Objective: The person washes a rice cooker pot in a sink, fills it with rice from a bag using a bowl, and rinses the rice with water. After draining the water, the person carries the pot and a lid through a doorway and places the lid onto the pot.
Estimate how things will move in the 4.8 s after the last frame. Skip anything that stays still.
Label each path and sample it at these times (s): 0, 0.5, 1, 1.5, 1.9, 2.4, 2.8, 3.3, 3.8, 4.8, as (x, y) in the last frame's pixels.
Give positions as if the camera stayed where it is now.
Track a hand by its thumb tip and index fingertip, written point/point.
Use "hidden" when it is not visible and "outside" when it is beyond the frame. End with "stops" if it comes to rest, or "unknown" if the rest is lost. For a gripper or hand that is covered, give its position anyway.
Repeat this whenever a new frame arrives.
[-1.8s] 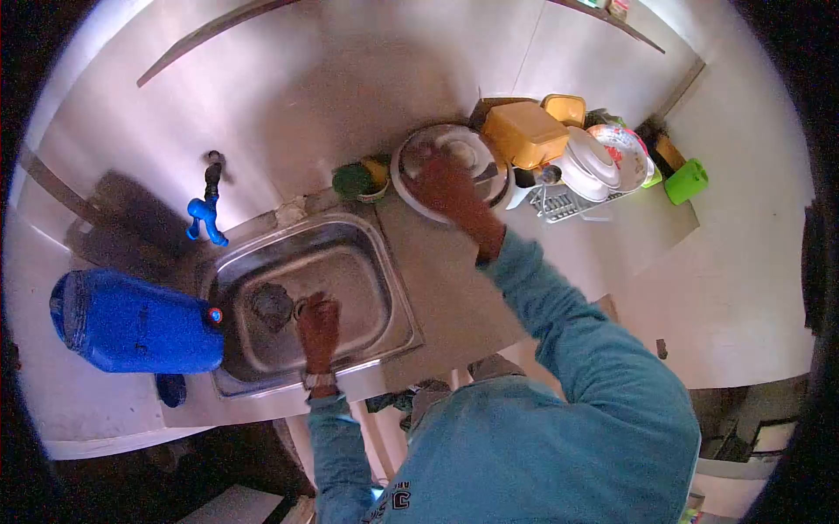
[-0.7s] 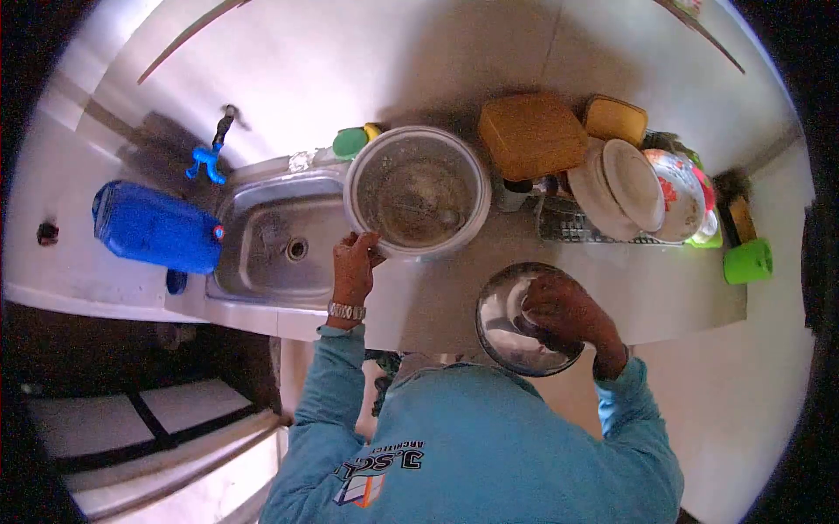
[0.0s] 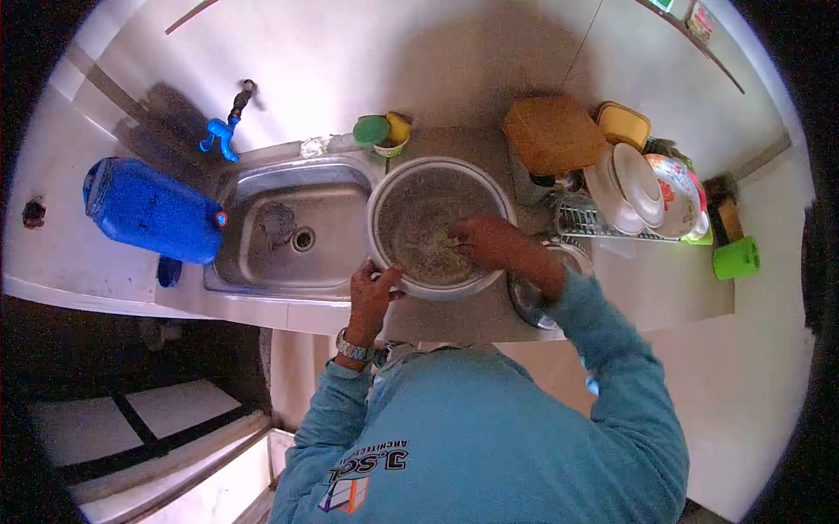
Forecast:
metal rice cooker pot: (439, 227) (429, 228) (444, 230) (401, 241) (323, 233) (292, 239) (281, 241) (263, 235) (230, 217) (237, 239)
metal spoon: (439, 244) (410, 225) hidden hidden hidden (464, 226) (464, 226) (464, 226) (464, 226) hidden
left hand: (399, 266)/(398, 267) (393, 263)/(390, 255) (396, 259)/(391, 249) (338, 244)/(352, 248) (278, 256)/(304, 252) (273, 257)/(288, 261) (254, 245)/(268, 249) (225, 228)/(242, 240) (264, 237)/(256, 233) (246, 259)/(250, 260)
right hand: (464, 249)/(458, 238) (445, 238)/(439, 229) (447, 246)/(443, 233) (536, 216)/(540, 205) (431, 191)/(432, 184) (314, 252)/(316, 248) (338, 222)/(331, 215) (307, 218)/(303, 208) (322, 235)/(321, 223) (233, 205)/(242, 196)

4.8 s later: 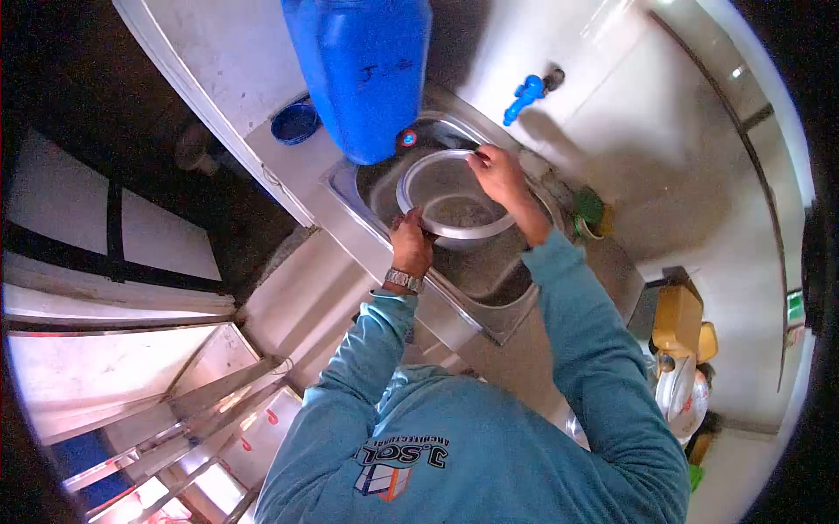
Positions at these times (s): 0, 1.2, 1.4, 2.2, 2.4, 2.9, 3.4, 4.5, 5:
metal rice cooker pot: (456, 198) (437, 171) (433, 169) (433, 181) stops
left hand: (419, 208)/(419, 211) (394, 185)/(405, 186) (384, 183)/(402, 188) (378, 185)/(404, 189) (382, 189)/(402, 192) (376, 182)/(398, 193) (378, 181)/(397, 195) (377, 187)/(399, 189) (375, 184)/(399, 182)
right hand: (465, 157)/(475, 156) (439, 154)/(448, 146) (410, 175)/(403, 172) (434, 247)/(412, 256) (411, 239)/(390, 243) (415, 164)/(403, 162) (432, 165)/(414, 163) (457, 194)/(454, 193) (447, 201)/(440, 194)

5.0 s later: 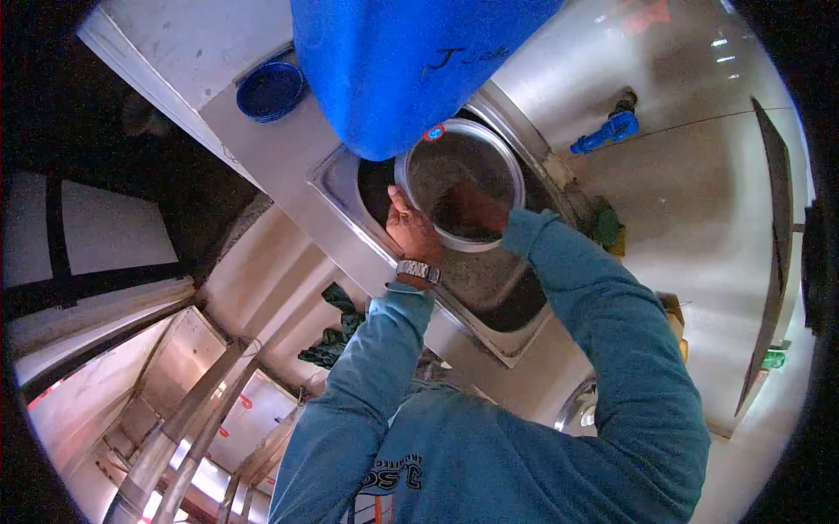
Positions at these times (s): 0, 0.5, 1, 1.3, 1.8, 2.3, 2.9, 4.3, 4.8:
metal rice cooker pot: (460, 185) (464, 185) (463, 183) (463, 184) (463, 184) (474, 195) (492, 224) (553, 243) (540, 249)
left hand: (390, 189)/(416, 184) (395, 187)/(416, 189) (395, 187)/(418, 190) (394, 190)/(419, 190) (395, 191)/(414, 193) (405, 203)/(427, 205) (433, 212)/(443, 209) (530, 227)/(504, 217) (517, 209)/(493, 229)
right hand: (452, 191)/(443, 181) (426, 185)/(416, 179) (434, 168)/(427, 159) (471, 202)/(463, 195) (447, 152)/(448, 136) (435, 133)/(435, 138) (465, 194)/(469, 185) (473, 267)/(457, 260) (487, 246)/(485, 233)

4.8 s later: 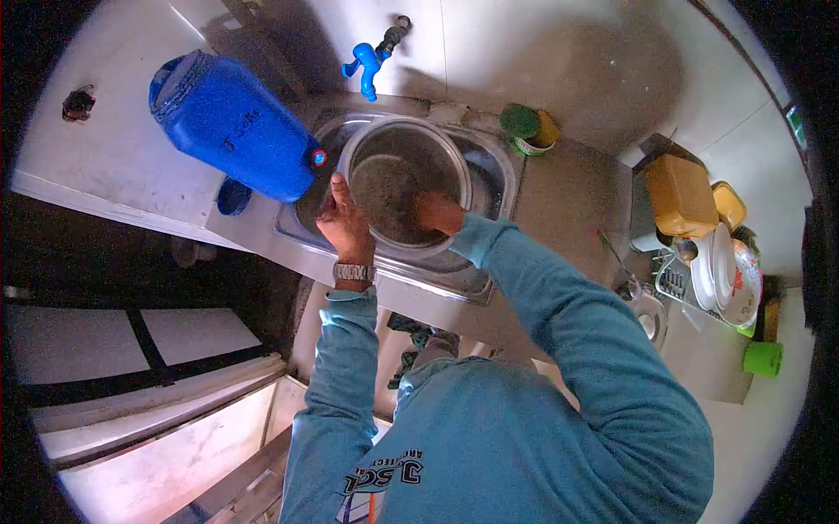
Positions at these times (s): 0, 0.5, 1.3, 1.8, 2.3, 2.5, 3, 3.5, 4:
metal rice cooker pot: (404, 186) (412, 195) (392, 201) (390, 200) (387, 174) (393, 171) (391, 190) (349, 181) (344, 178)
left hand: (335, 175)/(354, 197) (335, 200)/(358, 206) (321, 209)/(342, 210) (317, 211)/(342, 218) (408, 208)/(396, 211) (416, 224)/(404, 219) (357, 206)/(365, 215) (323, 216)/(341, 221) (312, 213)/(335, 209)
right hand: (426, 212)/(425, 203) (356, 198)/(355, 185) (437, 208)/(425, 198) (422, 224)/(416, 215) (426, 207)/(426, 197) (457, 203)/(458, 193) (414, 155)/(421, 149) (314, 164)/(325, 153) (352, 148)/(345, 140)

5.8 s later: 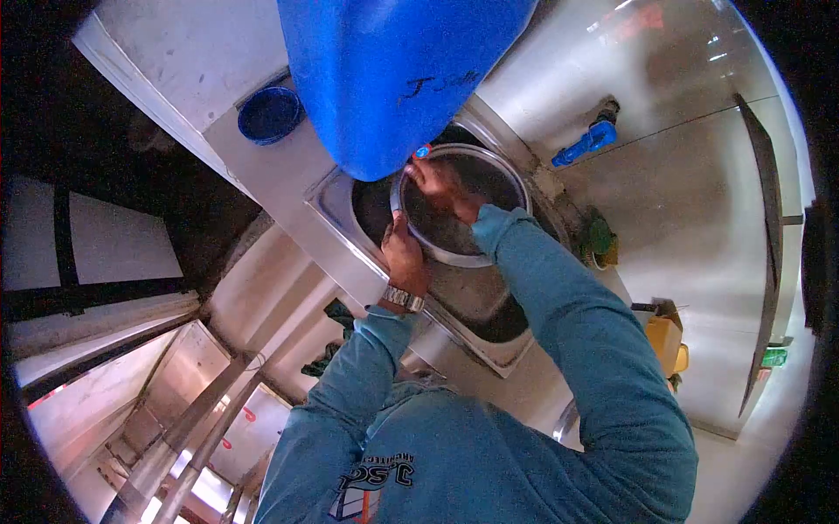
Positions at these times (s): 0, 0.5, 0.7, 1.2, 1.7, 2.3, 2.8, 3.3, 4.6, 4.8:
metal rice cooker pot: (459, 204) (453, 201) (460, 203) (458, 207) (477, 233) (507, 260) (512, 257) (531, 267) (680, 372) (701, 419)
left hand: (404, 217)/(415, 216) (393, 209)/(417, 205) (395, 211)/(421, 205) (394, 211)/(420, 210) (432, 244)/(425, 231) (465, 255)/(457, 276) (456, 250)/(457, 250) (484, 264)/(480, 249) (588, 419)/(615, 403) (632, 434)/(648, 416)
right hand: (407, 172)/(407, 164) (465, 224)/(463, 216) (460, 186)/(458, 173) (419, 150)/(417, 162) (444, 192)/(444, 185) (479, 243)/(476, 222) (500, 230)/(507, 199) (501, 222)/(505, 192) (627, 417)/(625, 399) (571, 398)/(582, 381)

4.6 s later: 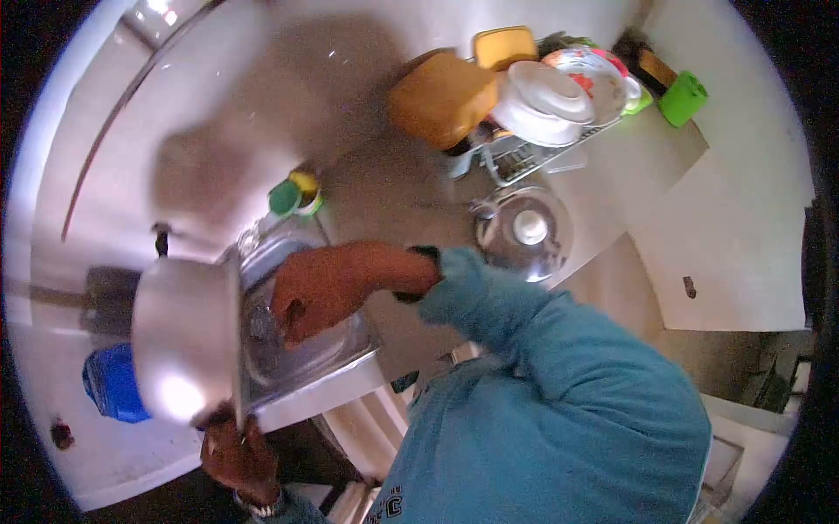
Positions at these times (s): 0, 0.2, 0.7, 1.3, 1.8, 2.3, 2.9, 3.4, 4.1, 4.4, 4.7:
metal rice cooker pot: (190, 341) (208, 320) (315, 292) (636, 209) (646, 177) (657, 169) stops
pink plastic bowl: (610, 62) (610, 62) (610, 62) (610, 62) (610, 62) (606, 66) (664, 138) (682, 130) stops
white plastic rice bag: (631, 89) (631, 89) (631, 89) (631, 89) (631, 89) (631, 89) (631, 89) (609, 80) (633, 70) (634, 72) (643, 75)
left hand: (248, 418)/(228, 402) (244, 406)/(220, 392) (273, 405)/(242, 379) (585, 196)/(583, 186) (626, 188)/(622, 175) (638, 183)/(630, 185) (662, 65)/(655, 60) (624, 65)/(613, 56) (690, 81)/(685, 75) (663, 93)/(655, 83) (671, 93)/(662, 84)
right hand: (302, 347)/(289, 338) (337, 349)/(321, 332) (560, 342)/(533, 325) (609, 359)/(603, 354) (699, 202)/(698, 210) (623, 68)/(624, 68) (680, 142)/(680, 140) (696, 129)/(694, 125) (625, 66)/(618, 52) (625, 28)/(622, 22) (656, 61)/(649, 57)

